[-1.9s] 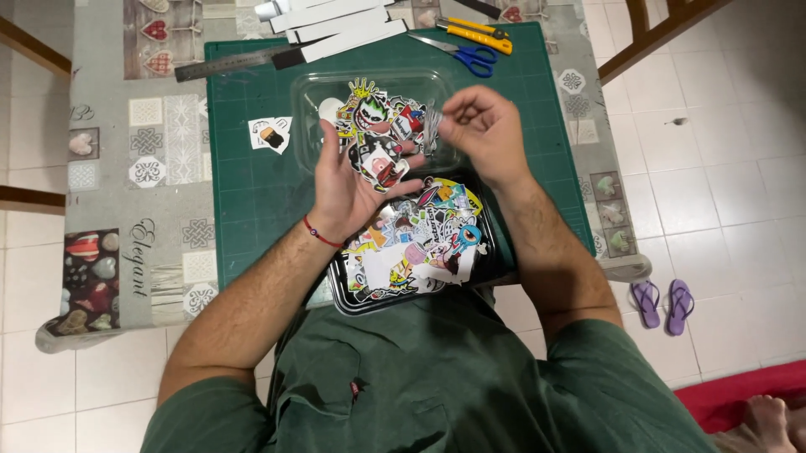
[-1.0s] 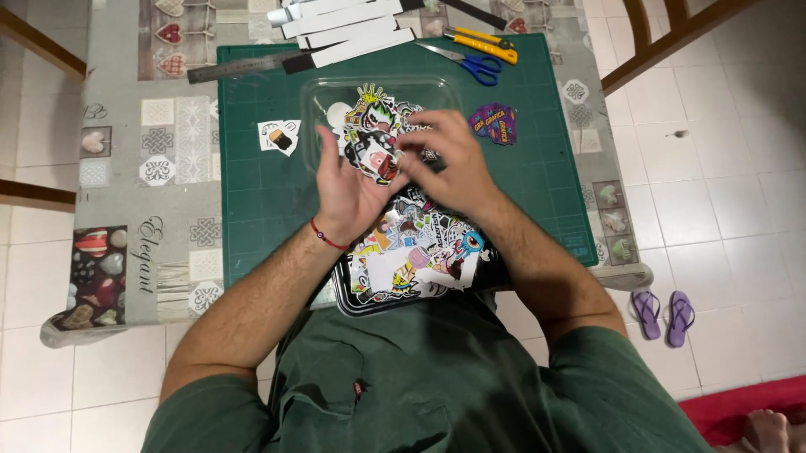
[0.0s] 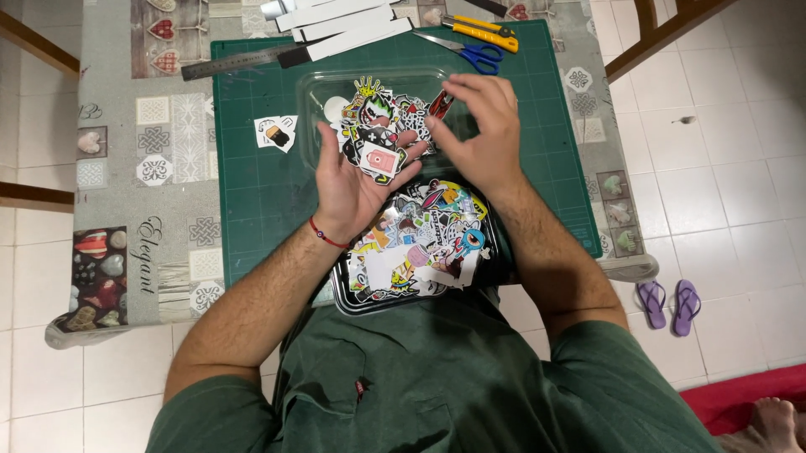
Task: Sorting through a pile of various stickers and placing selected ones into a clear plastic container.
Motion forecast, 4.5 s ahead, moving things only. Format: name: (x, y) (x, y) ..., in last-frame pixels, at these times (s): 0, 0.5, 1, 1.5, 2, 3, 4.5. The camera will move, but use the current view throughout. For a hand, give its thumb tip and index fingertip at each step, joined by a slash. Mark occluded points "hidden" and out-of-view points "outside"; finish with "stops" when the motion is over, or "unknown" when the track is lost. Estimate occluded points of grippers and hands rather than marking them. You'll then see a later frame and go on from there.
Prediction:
pink and white square sticker: (379, 160) (379, 163) (389, 159) (431, 94) (427, 106) (418, 132) hidden
black sticker with white crosses: (377, 138) (370, 142) (366, 147) (379, 151) (385, 157) (438, 87) (425, 119)
white square sticker: hidden hidden hidden hidden hidden (384, 152) (448, 88)
left hand: (321, 124)/(390, 117) (318, 123)/(387, 117) (317, 117)/(389, 114) (322, 122)/(393, 121) (340, 122)/(407, 127) (335, 120)/(401, 129) (341, 122)/(408, 134)
right hand: (428, 118)/(444, 85) (388, 166)/(397, 136) (385, 178)/(394, 142) (429, 117)/(447, 79) (391, 175)/(394, 134) (431, 113)/(444, 91) (433, 115)/(450, 91)

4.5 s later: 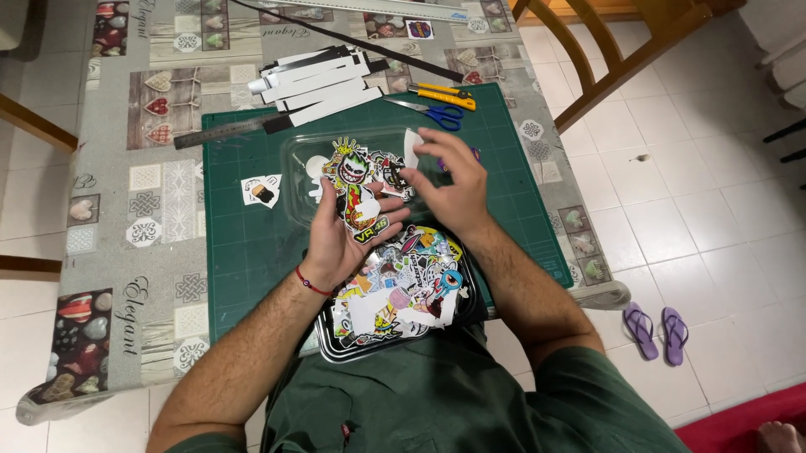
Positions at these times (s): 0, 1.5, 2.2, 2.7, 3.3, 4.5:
black and yellow VR46 sticker: (366, 228) (367, 225) (365, 225) (363, 230) (369, 228) (356, 214)
small white sticker: (368, 206) (392, 189) (395, 176) hidden hidden hidden
red and yellow flame sticker: (354, 206) (359, 208) (358, 207) (361, 209) (366, 205) (387, 176)
left hand: (321, 180)/(382, 187) (327, 179)/(383, 187) (328, 180)/(380, 186) (329, 178)/(381, 184) (340, 180)/(389, 190) (357, 194)/(381, 196)
right hand: (401, 169)/(414, 149) (388, 192)/(389, 178) (406, 167)/(405, 145) (364, 232)/(366, 193) (380, 203)/(379, 183) (406, 171)/(406, 155)

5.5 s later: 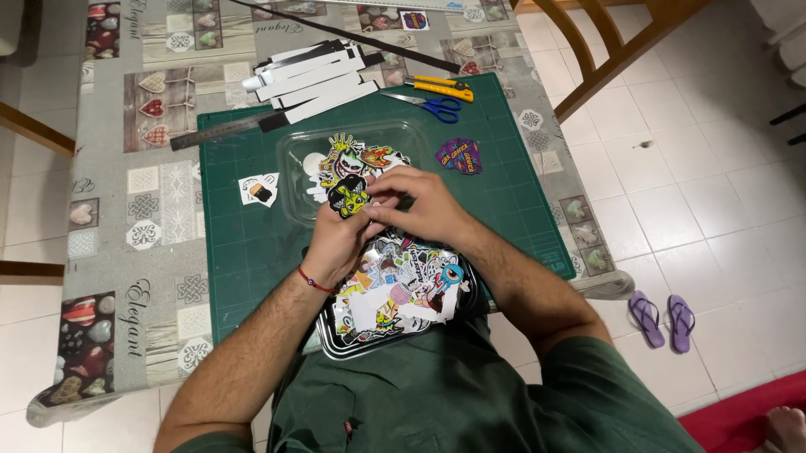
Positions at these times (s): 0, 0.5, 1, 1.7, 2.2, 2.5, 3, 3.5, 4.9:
black and yellow VR46 sticker: (349, 198) (360, 202) (382, 177) (375, 158) stops
bunch of assorted stickers: hidden hidden hidden hidden hidden hidden hidden (403, 269) (391, 225)
round pink sticker: (399, 293) (399, 293) (399, 293) (399, 293) hidden hidden hidden hidden (390, 247)
left hand: (376, 202)/(375, 184) (389, 208)/(388, 197) (372, 199)/(381, 204) (396, 221)/(401, 214) (414, 291)/(409, 251) (412, 293)/(413, 256) (410, 289)/(421, 256) (407, 293)/(420, 258) (397, 237)/(398, 201)
right hand: (368, 212)/(369, 191) (378, 201)/(374, 176) (397, 174)/(399, 163) (403, 166)/(404, 150) (397, 178)/(392, 166) (396, 177)/(392, 167) (394, 181)/(391, 170) (394, 182)/(390, 170) (406, 166)/(391, 174)

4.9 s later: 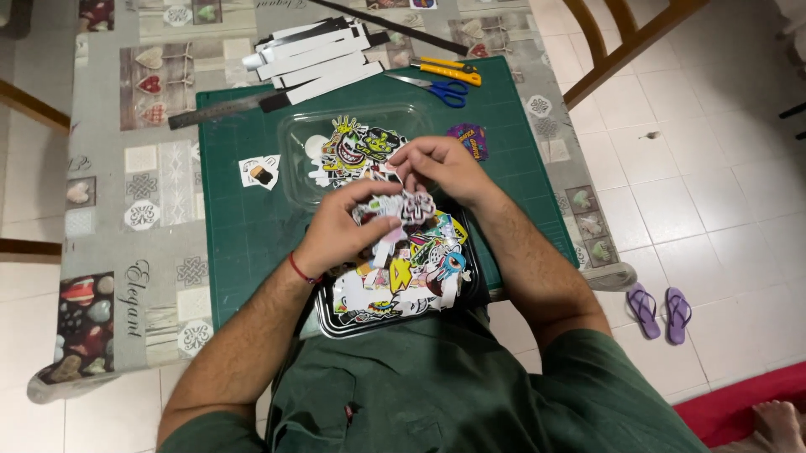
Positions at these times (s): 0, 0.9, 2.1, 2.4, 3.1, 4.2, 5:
bunch of assorted stickers: (393, 211) (368, 195) (362, 187) (360, 186) (360, 182) (358, 175) (354, 170)
white sticker with bold black lettering: (417, 208) (396, 177) hidden hidden hidden hidden hidden
round pink sticker: (392, 234) (380, 210) (374, 199) (380, 193) (382, 178) hidden (408, 136)
white strip sticker with red lettering: (382, 253) (385, 229) (388, 218) (388, 212) (389, 200) (383, 192) (378, 173)
left hand: (399, 223)/(400, 186) (382, 194)/(372, 163) (375, 184)/(360, 157) (373, 179)/(355, 156) (370, 182)/(354, 156) (364, 178)/(348, 156) (358, 177)/(339, 157)
right hand: (409, 150)/(393, 159) (401, 173)/(399, 157) (384, 183)/(385, 165) (376, 202)/(381, 179) (387, 176)/(380, 161) (399, 154)/(395, 134) (382, 182)/(380, 163)

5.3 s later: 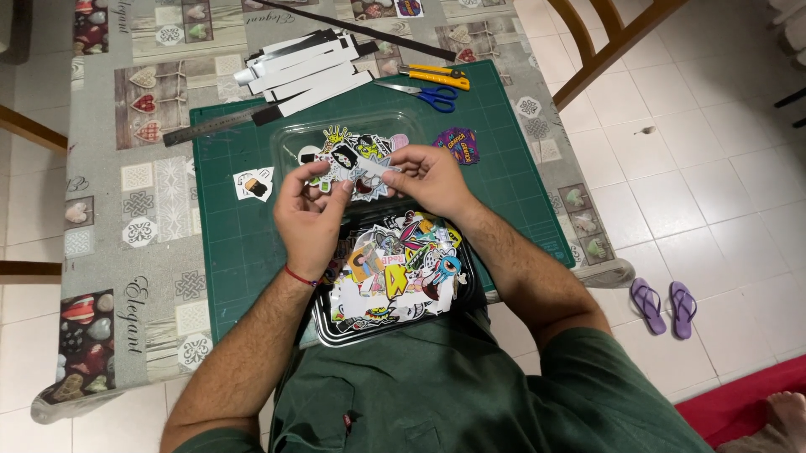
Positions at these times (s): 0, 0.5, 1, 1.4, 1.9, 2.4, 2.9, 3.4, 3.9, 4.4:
bunch of assorted stickers: (338, 169) (335, 167) (338, 168) (341, 171) (338, 173) (342, 167) (341, 168) (345, 169) (353, 180) (361, 178)
spiky-haired cartoon face sticker: (369, 180) (379, 165) (394, 132) (385, 151) (375, 155) (382, 159) (382, 168) (382, 168) hidden hidden
white strip sticker with red lettering: (374, 167) (386, 156) (409, 123) (396, 142) (391, 144) (387, 139) (378, 144) (369, 149) stops
left hand: (346, 184)/(325, 165) (343, 183)/(322, 167) (346, 185)/(325, 165) (347, 184)/(332, 163) (346, 184)/(331, 162) (345, 184)/(330, 163) (345, 184)/(328, 163) (347, 185)/(332, 163) (354, 191)/(344, 163) (360, 194)/(345, 162)
right hand: (384, 178)/(382, 162) (391, 171)/(395, 149) (402, 146)/(404, 140) (389, 162)/(386, 162) (392, 158)/(391, 153) (397, 151)/(405, 124) (427, 125)/(423, 111) (393, 167)/(380, 150) (382, 180)/(375, 164) (386, 174)/(382, 157)

